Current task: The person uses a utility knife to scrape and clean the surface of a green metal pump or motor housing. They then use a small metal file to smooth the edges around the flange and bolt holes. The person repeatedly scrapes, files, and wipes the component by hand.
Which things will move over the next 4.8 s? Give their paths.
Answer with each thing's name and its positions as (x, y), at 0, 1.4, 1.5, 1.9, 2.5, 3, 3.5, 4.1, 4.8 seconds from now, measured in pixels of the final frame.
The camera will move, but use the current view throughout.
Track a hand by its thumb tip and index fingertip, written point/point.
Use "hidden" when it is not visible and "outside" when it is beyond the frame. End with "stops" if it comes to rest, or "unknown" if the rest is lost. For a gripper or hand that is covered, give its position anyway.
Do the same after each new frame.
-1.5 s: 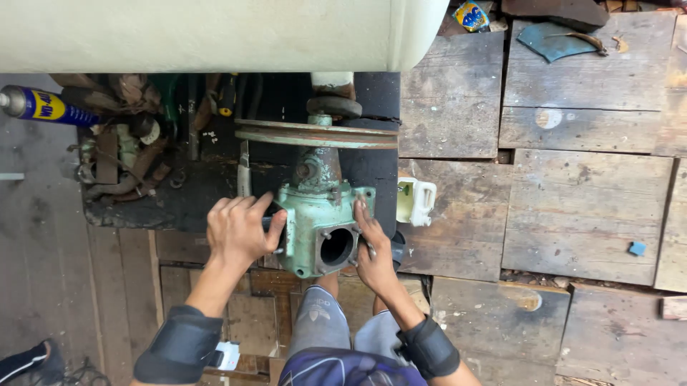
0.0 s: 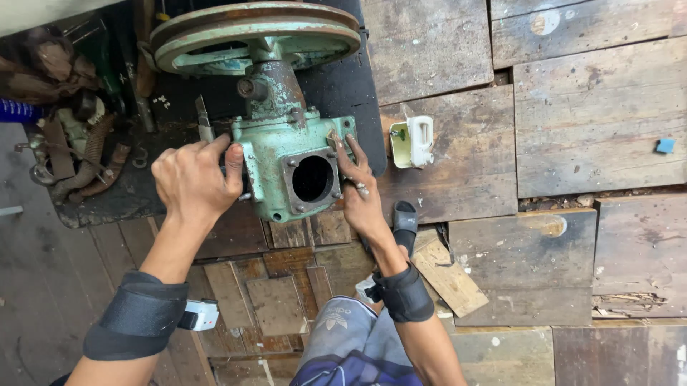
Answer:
folded dark sandpaper strip: (343, 159) hidden hidden hidden (391, 205) (346, 231) hidden hidden (326, 239)
left hand: (239, 140)/(223, 138) (234, 170)/(216, 160) (232, 168)/(215, 157) (237, 168)/(219, 161) (241, 173)/(222, 161) (234, 175)/(215, 162) (237, 177)/(219, 162) (220, 172)/(202, 163) (213, 165)/(200, 165)
right hand: (350, 189)/(333, 150) (347, 229)/(344, 208) (342, 219)/(338, 190) (364, 237)/(359, 217) (383, 219)/(394, 178) (343, 231)/(341, 194) (315, 226)/(341, 176) (290, 232)/(312, 165) (296, 254)/(332, 194)

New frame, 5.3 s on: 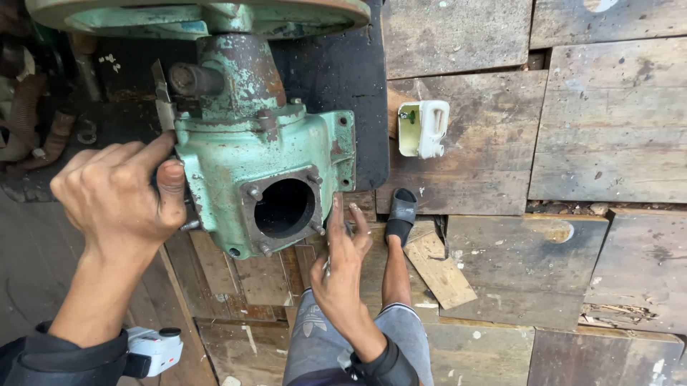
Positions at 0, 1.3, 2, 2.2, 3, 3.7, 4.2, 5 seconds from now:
folded dark sandpaper strip: hidden hidden hidden hidden (380, 226) (415, 222) (376, 281) (344, 269)
left hand: (180, 150)/(166, 140) (185, 150)/(169, 143) (186, 157)/(168, 147) (183, 154)/(167, 145) (196, 158)/(177, 147) (346, 335)/(340, 290) (358, 297)/(358, 257) (296, 272)/(312, 259)
right hand: (331, 255)/(338, 200) (342, 228)/(339, 170) (338, 237)/(339, 180) (346, 250)/(342, 191) (377, 218)/(382, 194) (414, 230)/(421, 228) (386, 288)/(404, 273) (370, 262)/(376, 250)

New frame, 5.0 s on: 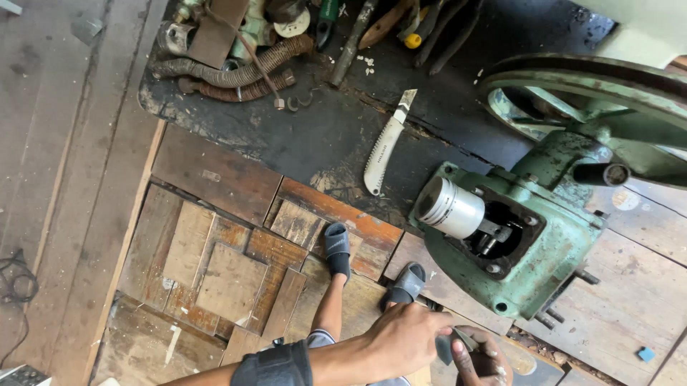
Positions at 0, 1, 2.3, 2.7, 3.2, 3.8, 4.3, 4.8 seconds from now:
folded dark sandpaper strip: (451, 345) (519, 289) (503, 273) (514, 265) (501, 273) (507, 268) (502, 272) (511, 270)
left hand: (436, 338)/(450, 329) outside (531, 209)/(518, 180) (516, 208)/(505, 182) (507, 206)/(503, 178) (504, 207)/(497, 184) (500, 209)/(498, 181) (498, 212)/(497, 186)
right hand: (455, 343)/(460, 333) (509, 280)/(518, 279) (492, 261)/(495, 266) (504, 253)/(505, 256) (491, 261)/(495, 271) (500, 257)/(501, 260) (496, 261)/(498, 265) (505, 259)/(504, 261)

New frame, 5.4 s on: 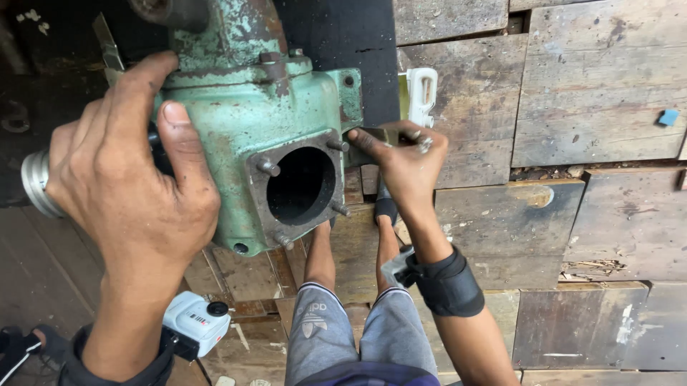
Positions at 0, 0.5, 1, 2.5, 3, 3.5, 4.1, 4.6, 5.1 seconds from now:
folded dark sandpaper strip: (368, 143) (370, 153) (371, 138) (361, 149) (362, 147) (361, 146) (432, 123) (361, 133) (348, 121)
left hand: (169, 119)/(170, 81) (170, 111)/(168, 69) (161, 107)/(158, 67) (159, 121)/(163, 84) (165, 126)/(168, 92) (170, 118)/(168, 84) (164, 122)/(163, 89) (166, 103)/(164, 75) (160, 81)/(157, 57)
right hand: (356, 133)/(369, 138) (358, 146)/(369, 146) (355, 132)/(363, 130) (363, 143)/(355, 127) (361, 144)/(354, 126) (362, 152)/(354, 128) (408, 121)/(413, 108) (381, 139)/(343, 112) (374, 135)/(336, 109)

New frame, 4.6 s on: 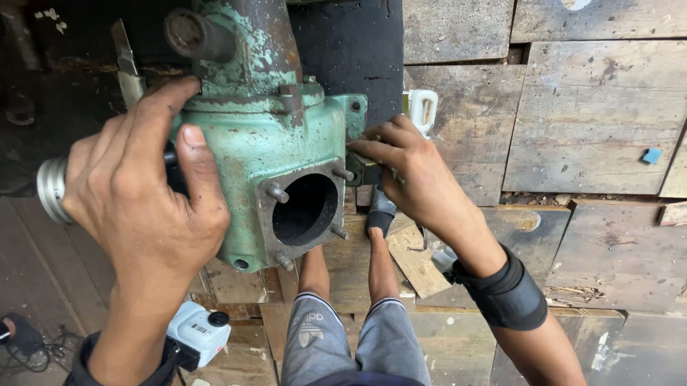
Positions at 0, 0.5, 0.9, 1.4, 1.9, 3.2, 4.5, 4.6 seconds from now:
folded dark sandpaper strip: (368, 163) (356, 150) (355, 145) (371, 139) (387, 133) (359, 144) (362, 114) (367, 108)
left hand: (191, 132)/(189, 103) (189, 115)/(186, 88) (183, 109)/(180, 82) (182, 127)/(183, 92) (178, 129)/(178, 98) (187, 113)/(189, 85) (173, 101)/(170, 74) (159, 105)/(161, 73)
right hand: (387, 169)/(353, 142) (380, 165)/(346, 138) (371, 172)/(347, 145) (373, 173)/(348, 149) (375, 139)/(389, 135) (367, 176)/(359, 144) (350, 125)/(335, 89) (349, 120)/(344, 86)

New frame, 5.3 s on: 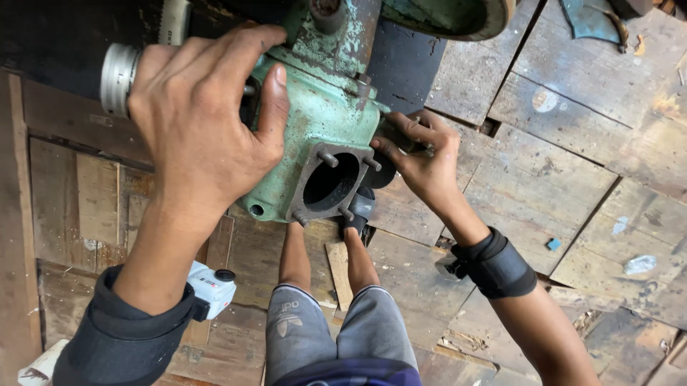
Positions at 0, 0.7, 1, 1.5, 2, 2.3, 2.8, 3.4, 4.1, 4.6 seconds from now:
folded dark sandpaper strip: (397, 134) (398, 137) (396, 140) (398, 136) (399, 136) (397, 120) (400, 111) (401, 111) (458, 108) (378, 175)
left hand: (265, 78)/(271, 50) (274, 72)/(275, 49) (270, 79)/(277, 51) (271, 78)/(279, 50) (264, 77)/(276, 53) (261, 78)/(275, 54) (261, 80)/(273, 57) (262, 78)/(275, 54) (271, 74)/(280, 52) (239, 82)/(253, 57)
right hand: (376, 142)/(386, 114) (380, 144)/(392, 114) (379, 147)/(396, 112) (377, 139)/(386, 110) (375, 143)/(391, 116) (377, 122)/(390, 98) (381, 116)/(393, 91) (379, 119)/(393, 92) (441, 102)/(475, 80) (371, 190)/(387, 159)

